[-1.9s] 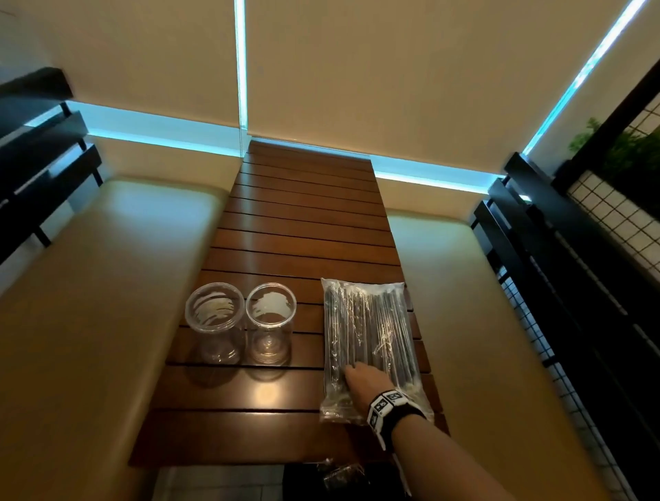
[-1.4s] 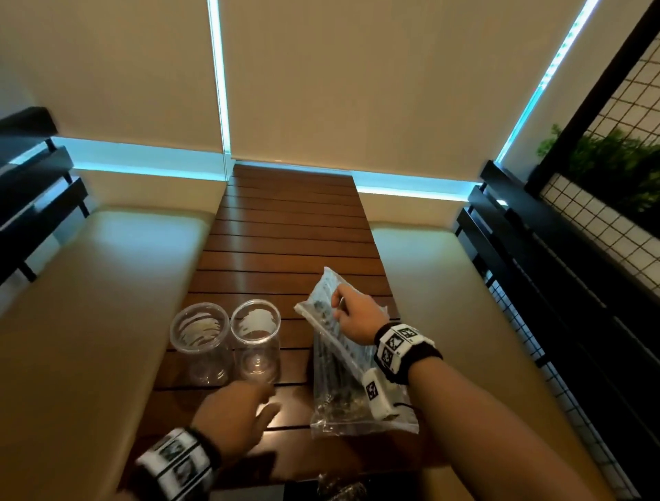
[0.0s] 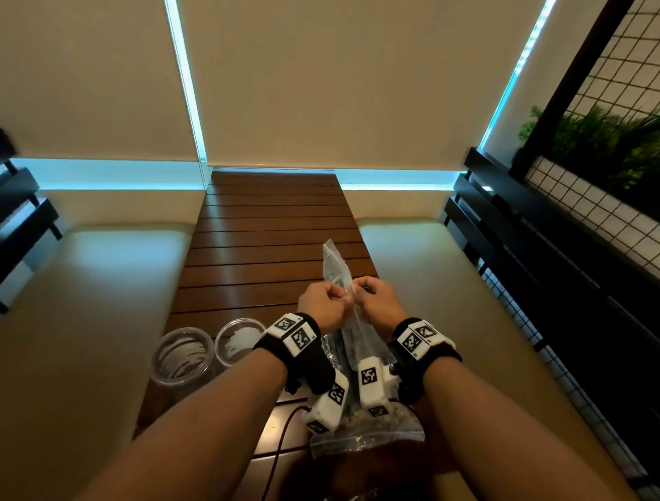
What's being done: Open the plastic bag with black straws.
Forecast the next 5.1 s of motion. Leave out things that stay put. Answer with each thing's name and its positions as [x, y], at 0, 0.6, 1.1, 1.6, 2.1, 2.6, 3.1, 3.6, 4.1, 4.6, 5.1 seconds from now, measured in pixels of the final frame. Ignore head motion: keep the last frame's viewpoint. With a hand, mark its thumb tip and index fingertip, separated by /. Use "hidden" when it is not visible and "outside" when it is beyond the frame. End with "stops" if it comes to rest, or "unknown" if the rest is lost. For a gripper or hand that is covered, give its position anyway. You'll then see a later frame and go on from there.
clear plastic bag of black straws: [351, 315] [338, 319] [333, 320] [329, 331] [331, 336] [327, 331] [331, 328] [331, 331] [329, 331] stops
left hand: [356, 297]/[352, 301] [326, 300]/[334, 302] [321, 297]/[321, 300] [322, 289]/[317, 298] [317, 303]/[320, 301] [311, 293]/[317, 294] [321, 298]/[323, 302] [323, 297]/[321, 303] [317, 285]/[315, 288] [315, 286]/[319, 287] [308, 280]/[312, 283]
right hand: [351, 287]/[345, 292] [342, 286]/[340, 289] [322, 293]/[324, 302] [319, 298]/[315, 301] [306, 308]/[312, 308] [312, 301]/[316, 304] [325, 292]/[322, 299] [329, 292]/[330, 299] [325, 292]/[319, 298] [316, 288]/[316, 292] [314, 287]/[312, 291]

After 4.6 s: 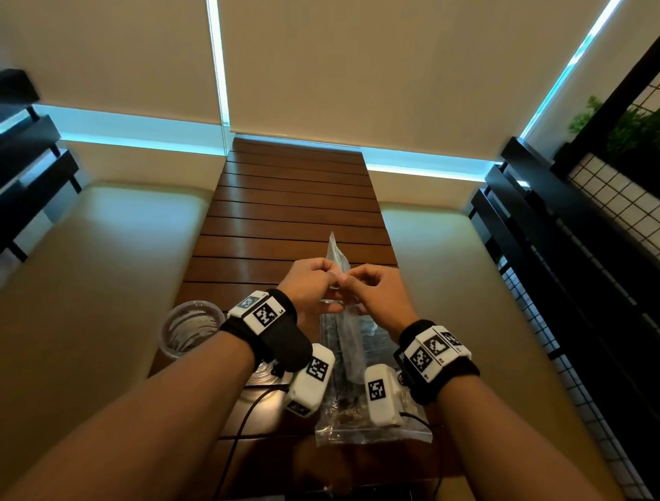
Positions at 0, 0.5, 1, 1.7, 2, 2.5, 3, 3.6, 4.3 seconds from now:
clear plastic bag of black straws: [351, 322] [345, 320] [346, 319] [346, 317] [346, 320] [359, 304] [363, 302] [375, 308] [379, 293]
left hand: [340, 274]/[344, 275] [331, 266]/[336, 270] [346, 272]/[342, 276] [335, 258]/[341, 270] [339, 257]/[340, 270] [321, 245]/[324, 252] [344, 271]/[345, 274] [332, 284]/[340, 281] [352, 286]/[369, 252]
right hand: [341, 276]/[339, 280] [338, 275]/[336, 278] [340, 263]/[335, 268] [355, 256]/[350, 269] [341, 256]/[340, 274] [380, 258]/[377, 276] [373, 249]/[380, 270] [408, 275]/[392, 272] [402, 314]/[408, 317]

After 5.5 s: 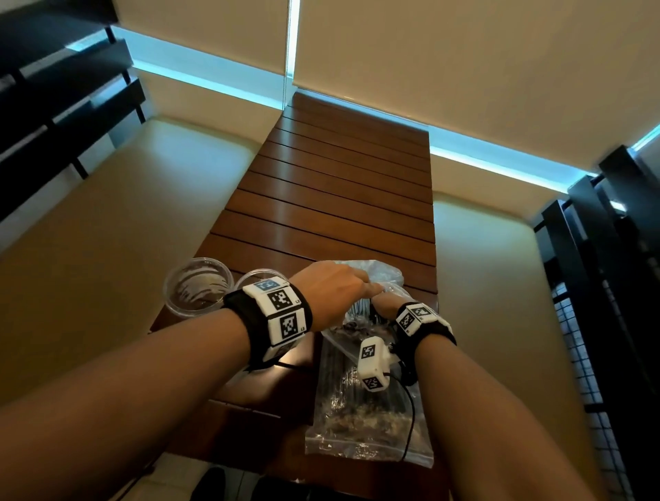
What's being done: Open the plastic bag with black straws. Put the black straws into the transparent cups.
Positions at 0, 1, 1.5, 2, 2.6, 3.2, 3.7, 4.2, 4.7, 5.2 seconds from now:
clear plastic bag of black straws: [366, 305] [385, 311] [345, 318] [345, 318] [345, 318] [345, 318] [365, 303] [359, 293] [352, 287] [348, 288]
transparent plastic cup: [258, 284] [258, 284] [258, 284] [258, 284] [248, 318] [256, 331] [258, 306] stops
bundle of wrapped black straws: hidden [440, 288] [330, 212] [253, 198] [265, 260] [267, 282] stops
left hand: [346, 291]/[394, 273] [367, 288]/[378, 269] [360, 181]/[358, 189] [277, 133]/[241, 101] [235, 255]/[233, 258] [270, 316]/[262, 315] [356, 367]/[375, 343] [337, 346]/[342, 336] [341, 339]/[340, 330] [332, 340]/[334, 330]
right hand: [371, 294]/[367, 299] [458, 305]/[481, 310] [334, 276]/[350, 270] [230, 221]/[235, 242] [237, 255]/[252, 276] [343, 276]/[339, 295] [386, 315]/[382, 322] [370, 334]/[371, 299] [355, 312]/[361, 307] [362, 314]/[366, 311]

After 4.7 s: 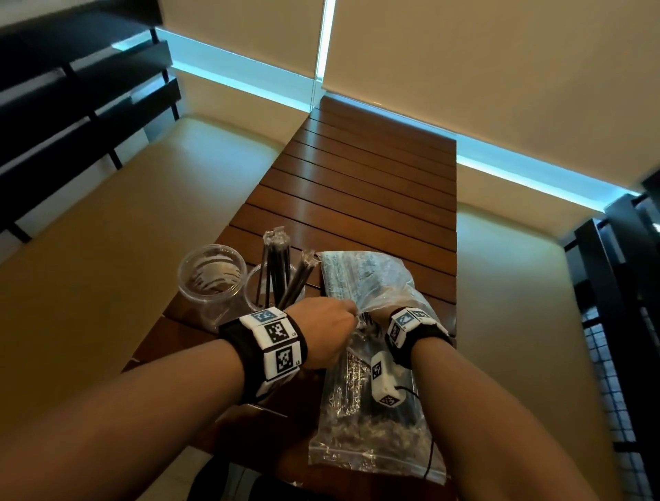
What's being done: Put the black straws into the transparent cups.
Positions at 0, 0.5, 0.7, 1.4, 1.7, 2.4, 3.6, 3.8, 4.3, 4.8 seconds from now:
clear plastic bag of black straws: [366, 286] [362, 287] [360, 288] [372, 318] [284, 317] stops
transparent plastic cup: [272, 292] [272, 292] [272, 292] [272, 292] [272, 292] [272, 292] [244, 316] [245, 323] [255, 325] [230, 310]
bundle of wrapped black straws: hidden hidden hidden [437, 233] [327, 182] [243, 183] [268, 271] stops
left hand: [351, 337]/[351, 329] [341, 338]/[345, 328] [348, 337]/[345, 326] [360, 318]/[366, 301] [358, 232]/[364, 217] [313, 216]/[314, 190] [245, 301]/[254, 306] [255, 299]/[263, 305] [268, 303]/[272, 309] [282, 310]/[278, 309]
right hand: [367, 314]/[374, 310] [375, 317]/[379, 314] [377, 311]/[379, 307] [473, 268]/[502, 266] [349, 272]/[359, 261] [204, 72]/[239, 131] [335, 234]/[343, 242] [378, 303]/[382, 322] [357, 325]/[366, 312] [360, 340]/[373, 311]

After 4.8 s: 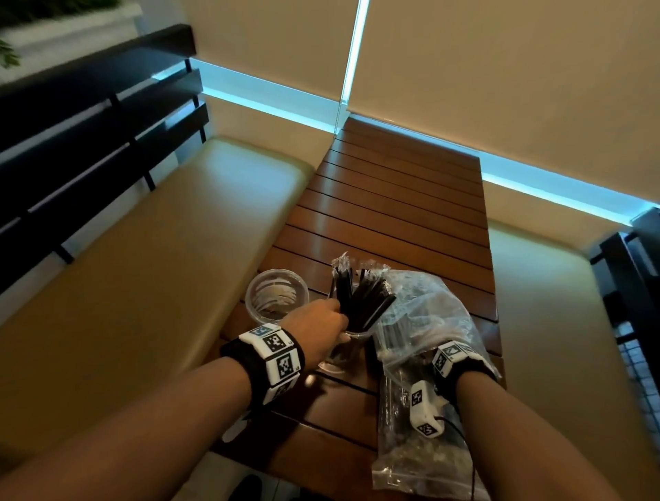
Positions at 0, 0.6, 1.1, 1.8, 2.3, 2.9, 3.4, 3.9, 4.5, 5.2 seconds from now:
clear plastic bag of black straws: [423, 318] [423, 318] [433, 366] [422, 329] stops
transparent plastic cup: [346, 342] [330, 370] [330, 370] [330, 370] [330, 370] [330, 370] [340, 341] [342, 340] [338, 337] [358, 355]
bundle of wrapped black straws: hidden [456, 333] [487, 304] [450, 232] [457, 216] [417, 221] [380, 282] [359, 293] hidden hidden
left hand: [349, 333]/[342, 332] [376, 330]/[373, 300] [476, 356]/[491, 286] [472, 255]/[443, 278] [412, 278]/[397, 268] [351, 187]/[374, 241] [331, 322]/[335, 320] [331, 316]/[333, 321] [330, 320]/[329, 324] [375, 345]/[365, 337]
right hand: [413, 361]/[421, 331] [450, 344]/[461, 341] [502, 318]/[523, 313] [459, 84]/[421, 145] [500, 89]/[472, 140] [454, 116]/[435, 173] [389, 217]/[382, 247] [354, 239]/[386, 204] [343, 280]/[351, 274] [434, 267]/[441, 291]

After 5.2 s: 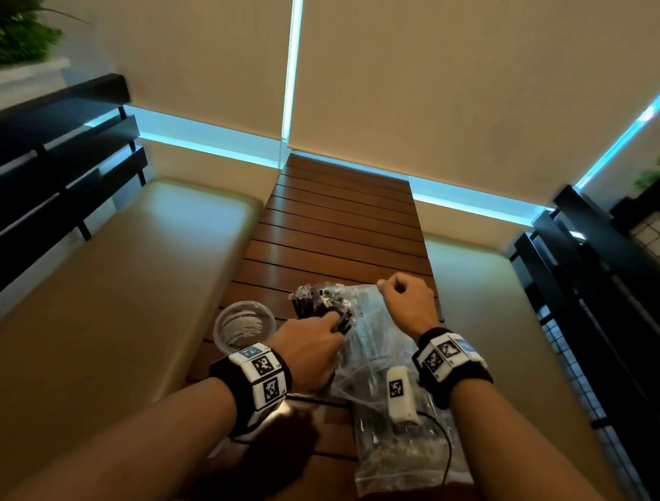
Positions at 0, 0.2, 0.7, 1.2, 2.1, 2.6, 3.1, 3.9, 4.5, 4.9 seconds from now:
clear plastic bag of black straws: [373, 341] [388, 328] [403, 327] [382, 321] [381, 329] [376, 350] stops
transparent plastic cup: [328, 367] [315, 347] [315, 347] [315, 347] [315, 347] [315, 347] [315, 347] [315, 347] [311, 360] [303, 370]
bundle of wrapped black straws: hidden hidden hidden hidden [400, 349] [401, 273] [338, 237] [356, 264] [319, 319] [297, 316]
left hand: [342, 356]/[332, 351] [369, 385]/[364, 380] [385, 388]/[386, 360] [359, 363]/[371, 334] [368, 354]/[357, 358] [428, 333]/[424, 309] [353, 252]/[345, 267] [372, 290]/[367, 285] [294, 343]/[295, 347] [291, 350]/[292, 350]
right hand: [382, 281]/[391, 300] [386, 364]/[393, 378] [386, 359]/[384, 366] [358, 347]/[357, 340] [425, 360]/[439, 360] [411, 324]/[415, 322] [397, 245]/[391, 241] [345, 248]/[356, 246] [316, 298]/[329, 299] [303, 309]/[303, 285]

